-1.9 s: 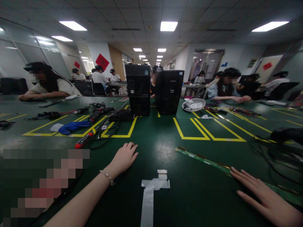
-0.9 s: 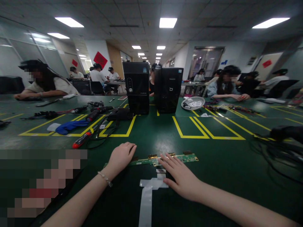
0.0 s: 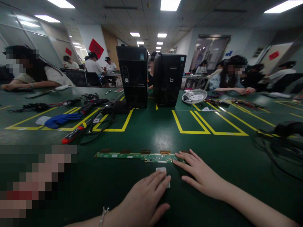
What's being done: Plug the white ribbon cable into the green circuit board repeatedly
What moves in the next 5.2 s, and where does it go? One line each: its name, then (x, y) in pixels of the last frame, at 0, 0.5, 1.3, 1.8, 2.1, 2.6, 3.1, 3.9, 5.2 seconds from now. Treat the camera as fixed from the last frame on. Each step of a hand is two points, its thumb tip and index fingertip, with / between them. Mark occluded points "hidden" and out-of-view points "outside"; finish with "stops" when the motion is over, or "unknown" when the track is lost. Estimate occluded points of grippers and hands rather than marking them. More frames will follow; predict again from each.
left hand: (165, 208)/(171, 179) (170, 218)/(168, 181) (169, 212)/(168, 176) (166, 209)/(168, 177) (165, 206)/(168, 177) (163, 199)/(168, 174) (161, 197)/(166, 174) (163, 203)/(167, 173) (126, 139)/(128, 137)

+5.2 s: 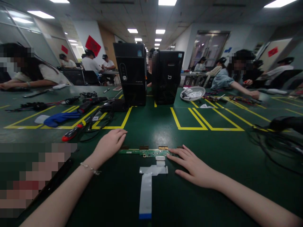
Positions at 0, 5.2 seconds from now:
long green circuit board: (144, 152) (263, 154)
white ribbon cable: (147, 183) (238, 156)
right hand: (176, 172)/(167, 156) (258, 178)/(247, 165)

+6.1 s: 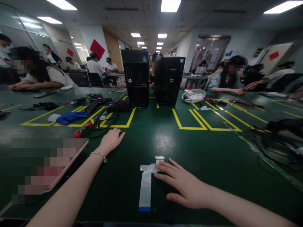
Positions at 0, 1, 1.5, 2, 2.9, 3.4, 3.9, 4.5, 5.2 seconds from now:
long green circuit board: (258, 151) (257, 151) (234, 150) (208, 150) (153, 147) (147, 145) stops
white ribbon cable: (147, 179) (147, 179) (147, 179) (147, 179) (147, 179) (151, 179) (152, 177) stops
right hand: (167, 201)/(155, 177) (257, 164)/(279, 160) unknown

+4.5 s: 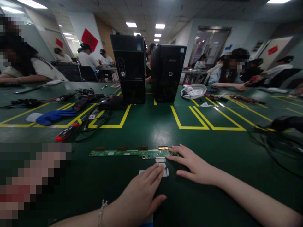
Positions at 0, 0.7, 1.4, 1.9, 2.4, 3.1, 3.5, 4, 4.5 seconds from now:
long green circuit board: (140, 153) (140, 153) (139, 153) (139, 153) (140, 153) (145, 153) (146, 154) (150, 154) (150, 154)
left hand: (164, 198)/(167, 171) (164, 199)/(165, 171) (163, 195)/(165, 169) (162, 195)/(165, 168) (161, 194)/(166, 168) (123, 135)/(125, 134) stops
right hand: (176, 174)/(167, 157) (176, 175)/(166, 158) (177, 176)/(166, 158) (177, 177)/(167, 158) (177, 176)/(167, 158) (177, 175)/(167, 158) (175, 170)/(165, 161) (170, 188)/(158, 170) (169, 188)/(158, 165)

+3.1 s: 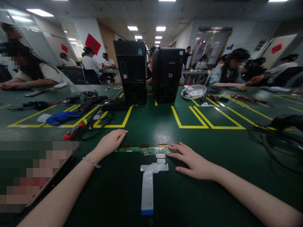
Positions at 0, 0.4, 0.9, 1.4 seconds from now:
right hand: (176, 170)/(167, 155) (175, 166)/(165, 157) (170, 182)/(158, 166) (169, 181)/(158, 161)

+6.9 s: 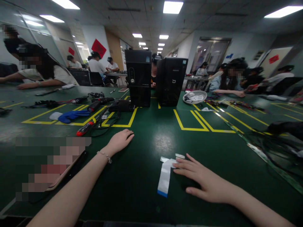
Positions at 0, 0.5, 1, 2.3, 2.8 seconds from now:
white ribbon cable: (166, 173) (150, 181) stops
right hand: (187, 192)/(174, 172) (172, 198)/(156, 179) (187, 152)/(181, 142) (223, 141)/(231, 137) unknown

